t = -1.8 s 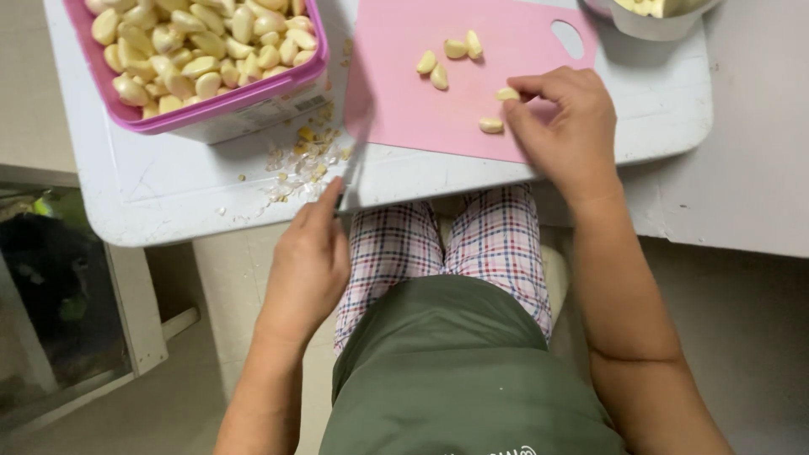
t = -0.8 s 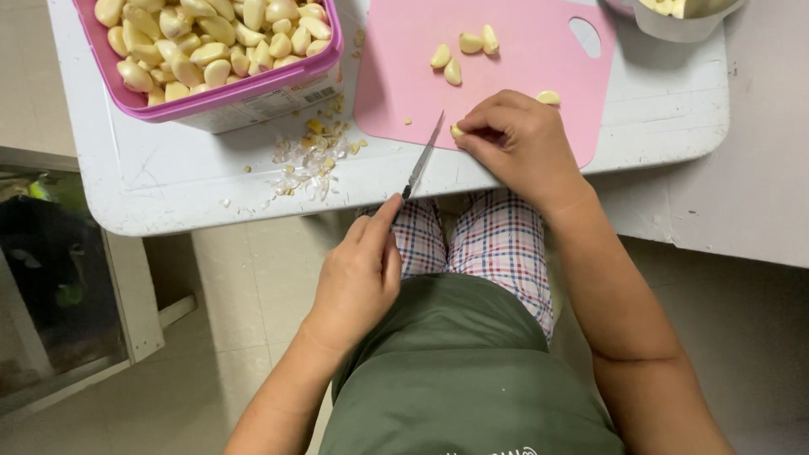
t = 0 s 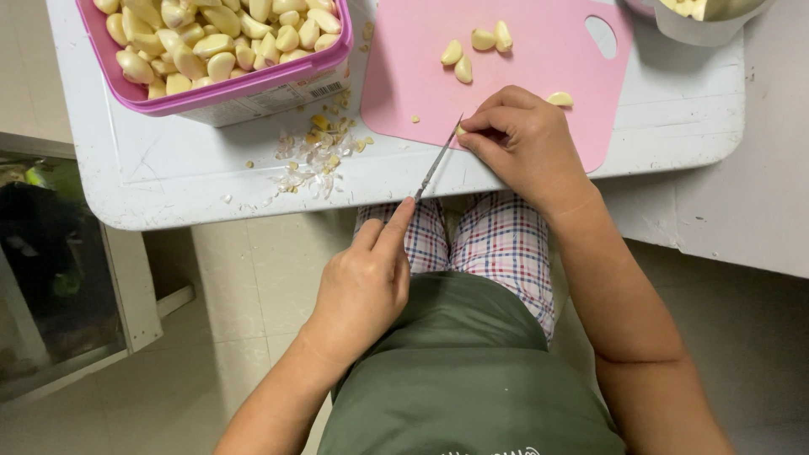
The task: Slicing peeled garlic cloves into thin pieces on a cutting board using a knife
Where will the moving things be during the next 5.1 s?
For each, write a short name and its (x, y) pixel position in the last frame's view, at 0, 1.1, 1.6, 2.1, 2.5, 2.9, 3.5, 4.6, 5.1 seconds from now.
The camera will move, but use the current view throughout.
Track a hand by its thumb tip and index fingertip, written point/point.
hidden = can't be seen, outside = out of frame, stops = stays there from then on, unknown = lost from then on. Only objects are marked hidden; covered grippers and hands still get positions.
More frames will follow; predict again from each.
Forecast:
small knife with dark green handle: (427, 179) (374, 189) (381, 171) (392, 178) (393, 177) (395, 178) (383, 164) (377, 178) (377, 179)
peeled garlic clove: (464, 70) (449, 58) (428, 118) (430, 116) (428, 113) (430, 113) (432, 121) (402, 125) (401, 126)
left hand: (393, 249)/(413, 200) (346, 229)/(348, 188) (357, 239)/(359, 193) (369, 245)/(377, 201) (374, 251)/(375, 198) (371, 252)/(375, 199) (364, 223)/(371, 179) (356, 248)/(360, 200) (355, 245)/(360, 199)
right hand: (461, 136)/(462, 128) (451, 64)/(444, 42) (424, 130)/(427, 113) (429, 126)/(432, 107) (423, 126)/(429, 109) (425, 125)/(431, 109) (430, 137)/(436, 103) (412, 128)/(412, 116) (414, 129)/(413, 116)

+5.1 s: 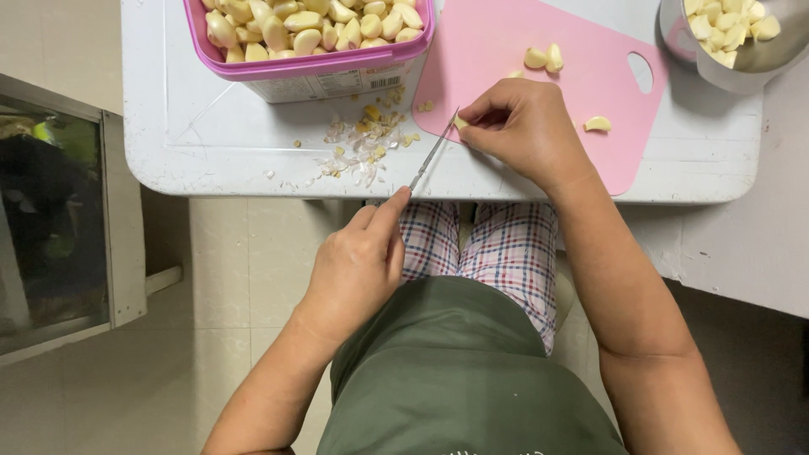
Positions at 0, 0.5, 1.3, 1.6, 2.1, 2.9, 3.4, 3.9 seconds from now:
small knife with dark green handle: (421, 172) (410, 154) (432, 168) (437, 161) (434, 164) (431, 160) (432, 169) (441, 174)
peeled garlic clove: (460, 123) (478, 123) hidden hidden (615, 110) stops
peeled garlic clove: (516, 75) (516, 75) (512, 89) (507, 111) (504, 110) (574, 92) (617, 81) (617, 81)
peeled garlic clove: (554, 58) (554, 58) (554, 58) (554, 58) (554, 58) (556, 61) (490, 123) (484, 124)
left hand: (389, 234)/(402, 188) (388, 211)/(400, 171) (401, 212)/(404, 174) (401, 220)/(415, 180) (400, 220)/(413, 184) (396, 222)/(407, 183) (397, 230)/(414, 186) (407, 234)/(420, 190)
right hand: (460, 130)/(461, 118) (474, 136)/(474, 111) (507, 90)/(504, 78) (505, 117)/(501, 98) (508, 114)/(500, 91) (559, 69)/(547, 49) (484, 129)/(485, 116) (482, 127)/(488, 123)

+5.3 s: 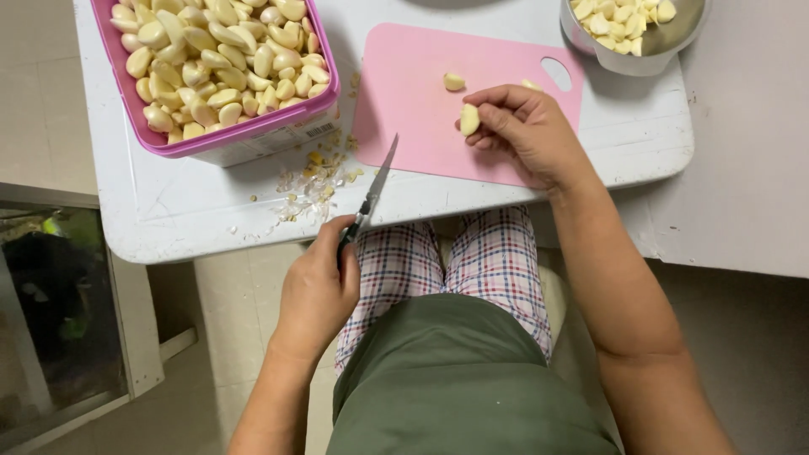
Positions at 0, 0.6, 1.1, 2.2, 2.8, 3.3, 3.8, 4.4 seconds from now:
small knife with dark green handle: (369, 202) (358, 198) (365, 195) (383, 198) (352, 187) (387, 181) (463, 147) (472, 139)
peeled garlic clove: (469, 119) (491, 102) hidden (497, 121) stops
peeled garlic clove: (454, 81) (454, 81) (425, 114) (416, 143) (426, 144) (477, 159) (521, 166) (532, 164)
left hand: (348, 253)/(353, 221) (341, 249)/(339, 215) (351, 246)/(349, 213) (363, 251)/(367, 216) (340, 233)/(345, 201) (381, 227)/(379, 206) (439, 191)/(443, 171) (437, 185)/(443, 167)
right hand: (479, 108)/(468, 99) (502, 90)/(485, 90) (428, 117)/(424, 111) (417, 149)/(416, 140) (428, 156)/(430, 122) (482, 162)/(479, 142) (505, 181)/(539, 134) (527, 167)/(541, 141)

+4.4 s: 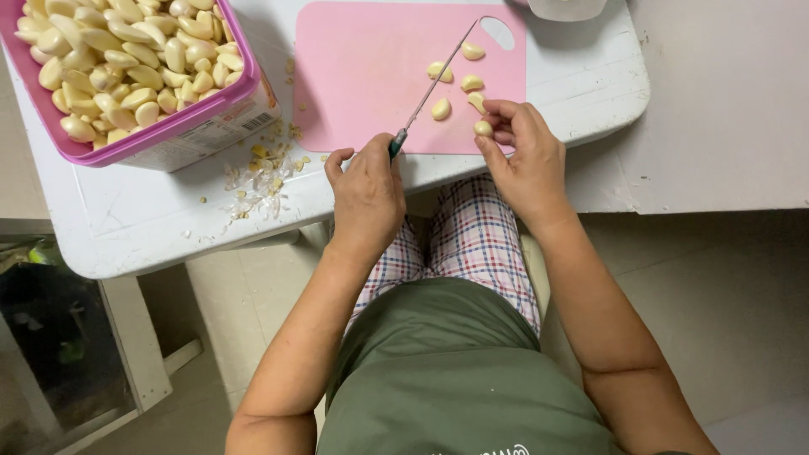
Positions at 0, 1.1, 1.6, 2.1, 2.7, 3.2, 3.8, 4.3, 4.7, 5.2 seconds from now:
small knife with dark green handle: (417, 111) (393, 145) (390, 141) (394, 157) (241, 152) (228, 134) (387, 171) stops
peeled garlic clove: (441, 109) (441, 109) (441, 109) (441, 109) (441, 109) (403, 123) (359, 116) (340, 108) stops
peeled garlic clove: (483, 129) (433, 163) (420, 162) (417, 163) (464, 89) (454, 103) stops
left hand: (390, 163)/(392, 144) (413, 170)/(414, 160) (409, 168)/(403, 165) (409, 185)/(402, 185) (242, 174)/(234, 189) (229, 183)/(225, 160) (370, 236)/(376, 185) stops
right hand: (478, 133)/(488, 104) (430, 173)/(434, 147) (415, 172)/(420, 150) (407, 168)/(412, 147) (463, 93)/(456, 78) (435, 152)/(437, 135) (410, 143)/(408, 135) (400, 144)/(401, 127) stops

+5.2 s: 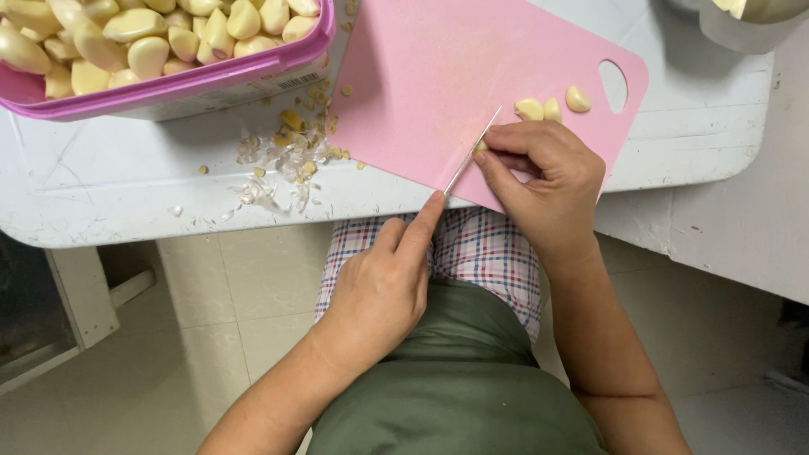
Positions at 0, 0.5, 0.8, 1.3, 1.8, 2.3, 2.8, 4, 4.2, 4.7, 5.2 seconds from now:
small knife with dark green handle: (455, 177) (456, 178) (457, 176) (460, 172) (454, 178) (459, 172) (457, 178) (458, 171) (463, 159) (461, 169) (459, 173)
left hand: (415, 252)/(438, 194) (413, 255)/(439, 198) (417, 256)/(442, 195) (421, 258)/(443, 191) (415, 263)/(437, 194) (417, 258)/(443, 188) (412, 262)/(439, 195) (412, 262)/(440, 189) (417, 247)/(445, 179) (415, 259)/(444, 187) (413, 261)/(441, 189)

